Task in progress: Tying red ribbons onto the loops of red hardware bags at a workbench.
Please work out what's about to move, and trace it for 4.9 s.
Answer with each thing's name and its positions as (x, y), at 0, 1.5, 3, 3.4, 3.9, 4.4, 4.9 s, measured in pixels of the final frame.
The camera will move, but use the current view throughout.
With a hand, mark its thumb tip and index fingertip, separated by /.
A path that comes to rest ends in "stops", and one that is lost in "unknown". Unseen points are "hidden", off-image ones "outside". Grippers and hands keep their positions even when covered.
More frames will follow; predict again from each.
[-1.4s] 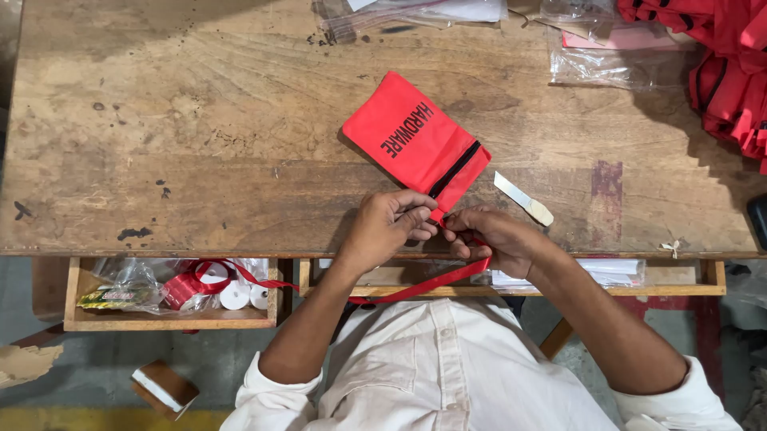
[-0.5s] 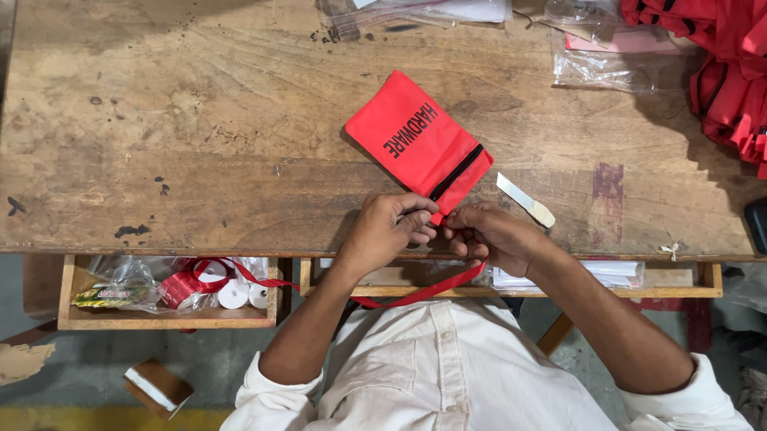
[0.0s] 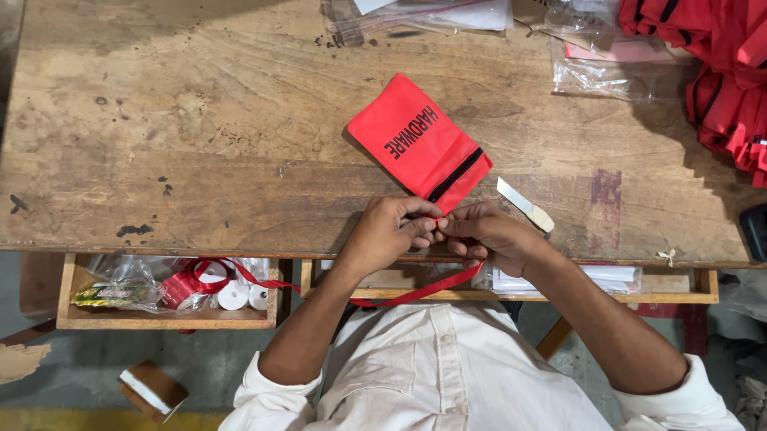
long red ribbon: (425, 291) (398, 305) (410, 303) (412, 298) (413, 298) (428, 286) (426, 243)
left hand: (433, 222)/(439, 216) (429, 210)/(435, 206) (421, 203)/(428, 199) (415, 200)/(422, 191) (417, 211)/(420, 189) (425, 219)/(423, 209) (448, 232)/(434, 214)
right hand: (444, 223)/(445, 237) (446, 232)/(453, 221) (443, 232)/(440, 222) (445, 238)/(439, 215) (446, 234)/(438, 215) (449, 230)/(441, 205) (445, 212)/(435, 207)

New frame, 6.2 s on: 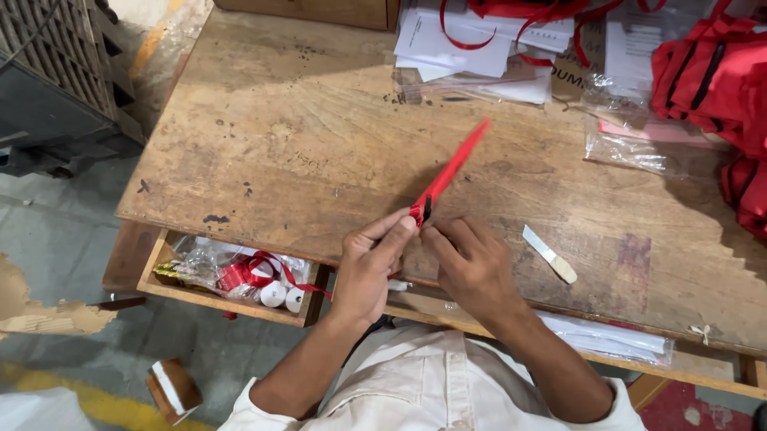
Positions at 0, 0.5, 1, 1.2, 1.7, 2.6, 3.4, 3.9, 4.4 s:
red HARDWARE zip bag: (451, 171) (445, 213) (444, 238) (440, 240) (450, 233) (440, 247) (468, 260) (439, 274) (466, 254)
long red ribbon: (415, 215) (416, 237) (323, 242) (320, 242) (410, 229) (460, 220) (335, 261) (333, 249) (335, 267)
left hand: (406, 225)/(418, 211) (442, 241)/(445, 233) (429, 229)/(434, 207) (428, 232)/(438, 205) (444, 231)/(441, 227) (428, 213)/(441, 228) (467, 239)/(467, 223) (469, 256)/(476, 234) (463, 231)/(473, 234)
right hand: (440, 242)/(427, 230) (458, 230)/(447, 214) (451, 202)/(447, 204) (456, 206)/(440, 211) (444, 233)/(452, 211) (491, 228)/(498, 219) (482, 224)/(485, 216) (484, 235)/(470, 229) (472, 256)/(499, 217)

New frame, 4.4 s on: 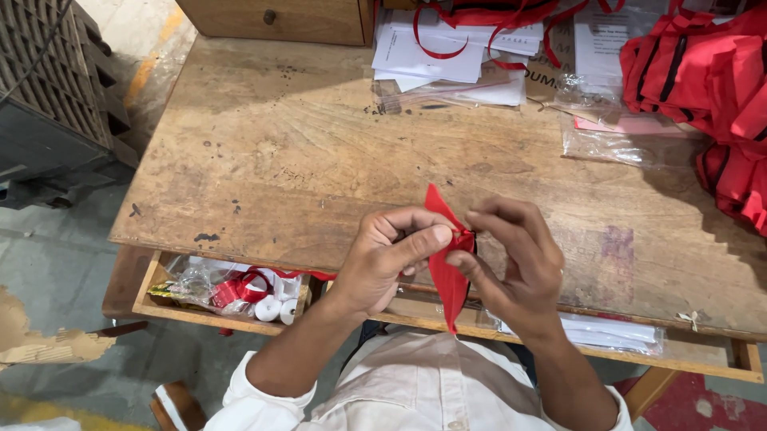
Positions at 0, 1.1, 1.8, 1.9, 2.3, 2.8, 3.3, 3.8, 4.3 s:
red HARDWARE zip bag: (447, 257) (509, 100) (485, 135) stops
knife with cream handle: (532, 258) (532, 258) (530, 268) (534, 262) (494, 261) (443, 289) (447, 305) (457, 284) (489, 275)
long red ribbon: (316, 274) (426, 215) (409, 260) (408, 265) (407, 271) (410, 283) (426, 292) (435, 274) (428, 272)
red ribbon spool with white core: (254, 284) (253, 285) (242, 288) (241, 293) (241, 279) (267, 263) (275, 266) (275, 280) (273, 291)
left hand: (437, 234)/(448, 237) (417, 227)/(417, 221) (397, 280)/(398, 275) (399, 284)/(400, 280) (402, 297)/(402, 285) (412, 302)/(387, 270) (422, 328)/(444, 264) (429, 293)/(435, 268) (434, 279)/(429, 278)
right hand: (447, 257)/(468, 217) (533, 133)/(519, 104) (553, 291)/(568, 279) (553, 284)/(571, 285) (513, 289)/(520, 273) (446, 305)/(445, 285) (448, 319)/(442, 299) (467, 299)/(460, 290) (500, 287)/(495, 279)

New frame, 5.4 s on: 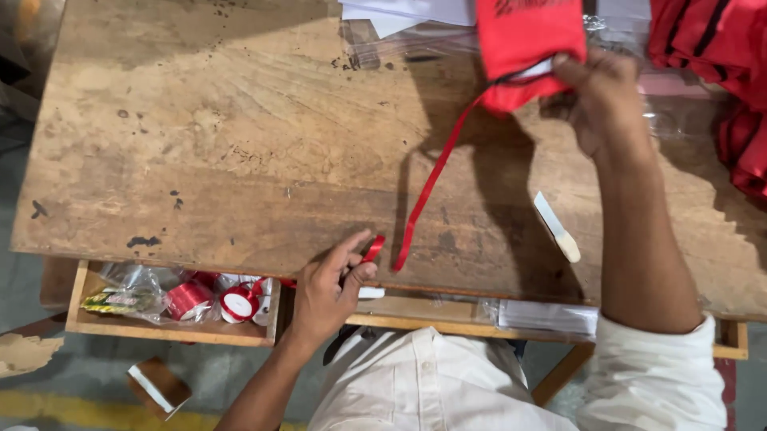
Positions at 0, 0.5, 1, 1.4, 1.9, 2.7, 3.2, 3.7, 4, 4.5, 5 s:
red HARDWARE zip bag: hidden hidden hidden outside (479, 150) (481, 178) (479, 200) (470, 207) stops
long red ribbon: (373, 249) (364, 241) (375, 248) (381, 249) (408, 244) (428, 289) (441, 286) (451, 291) (451, 292) (452, 292) (473, 281)
left hand: (375, 265)/(365, 231) (367, 260)/(360, 229) (376, 262)/(373, 237) (382, 262)/(377, 239) (406, 262)/(399, 229) (441, 239)/(433, 210) (456, 257)/(463, 249) (460, 279)/(470, 263) stops
right hand: (554, 60)/(546, 59) outside outside outside (472, 223)/(476, 198) (499, 258)/(488, 260) (500, 242)/(496, 245) (510, 242)/(501, 244) stops

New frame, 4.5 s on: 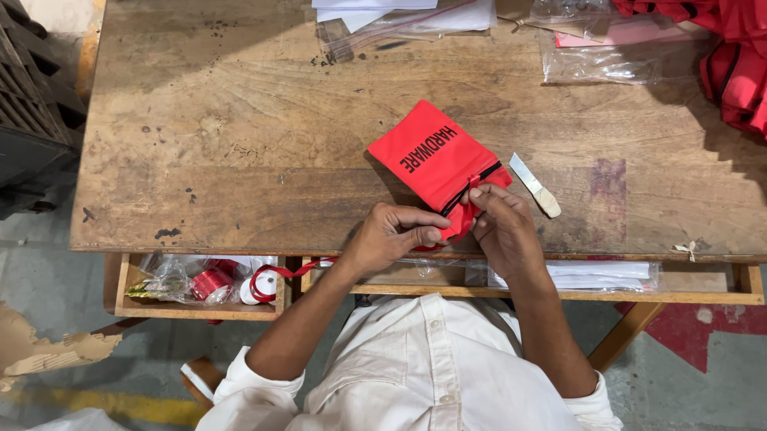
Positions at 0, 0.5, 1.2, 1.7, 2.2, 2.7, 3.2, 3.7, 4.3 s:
long red ribbon: (431, 248) (451, 235) (452, 235) (452, 236) (453, 238) (449, 244) (435, 249) (420, 280) (421, 279)
right hand: (481, 191)/(472, 196) (480, 192)/(472, 197) (480, 191)/(471, 195) (481, 191)/(472, 196) (480, 191)/(471, 198) (479, 190)/(471, 197) (498, 220)/(483, 221) (473, 241)/(465, 259) (472, 239)/(467, 257)

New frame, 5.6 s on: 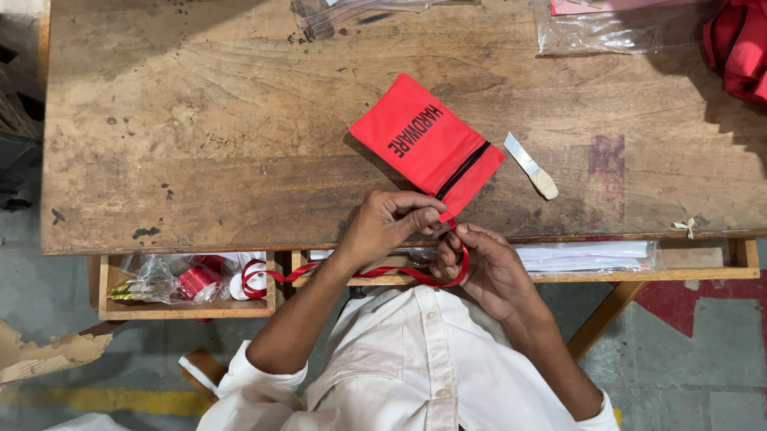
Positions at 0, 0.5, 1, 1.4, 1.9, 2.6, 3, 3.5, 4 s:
long red ribbon: (413, 273) (411, 272) (412, 270) (396, 258) stops
right hand: (462, 227)/(459, 246) (455, 227)/(450, 242) (458, 228)/(446, 237) (455, 244)/(462, 230) (457, 240)/(463, 229) (453, 238)/(464, 233) (453, 237)/(460, 229) (454, 239)/(457, 226) (456, 237)/(459, 221)

